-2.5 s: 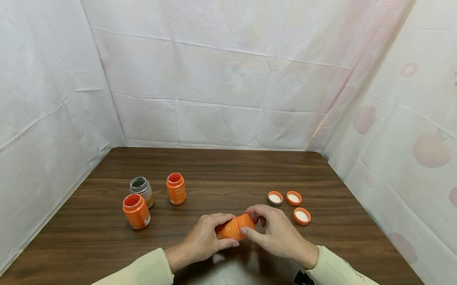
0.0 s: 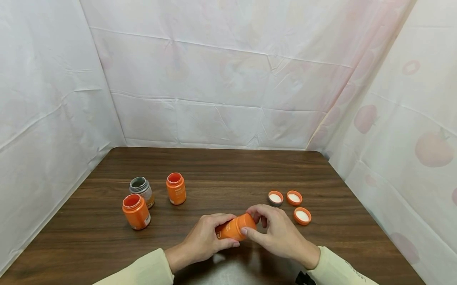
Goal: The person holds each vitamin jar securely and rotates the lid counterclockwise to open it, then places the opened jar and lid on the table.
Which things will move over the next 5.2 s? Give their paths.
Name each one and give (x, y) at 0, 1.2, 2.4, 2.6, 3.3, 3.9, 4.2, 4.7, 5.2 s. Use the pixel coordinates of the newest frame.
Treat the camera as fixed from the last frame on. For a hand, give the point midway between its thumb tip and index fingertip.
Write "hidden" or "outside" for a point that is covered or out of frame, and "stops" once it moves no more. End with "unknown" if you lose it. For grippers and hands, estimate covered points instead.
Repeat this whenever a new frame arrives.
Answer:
orange jar lid: (246, 223) (247, 225) (247, 224) (248, 224) (254, 222) (259, 222) (260, 221) (263, 219) (266, 218)
right hand: (243, 225) (244, 229) (242, 229) (244, 229) (251, 228) (256, 227) (258, 226) (260, 224) (264, 223)

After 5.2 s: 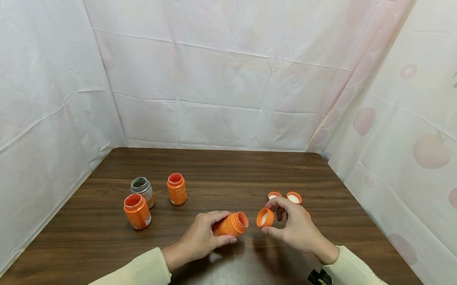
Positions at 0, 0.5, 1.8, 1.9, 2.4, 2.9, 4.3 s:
orange vitamin jar: (231, 225) (228, 222) (208, 212) (208, 212) (202, 212) (195, 210) (175, 209)
orange jar lid: (266, 218) (269, 218) (278, 212) (278, 212) (279, 212) (280, 213) (279, 217)
left hand: (234, 229) (231, 227) (210, 216) (209, 216) (204, 216) (196, 214) (173, 209)
right hand: (264, 223) (268, 223) (278, 216) (279, 215) (279, 215) (279, 216) (281, 219)

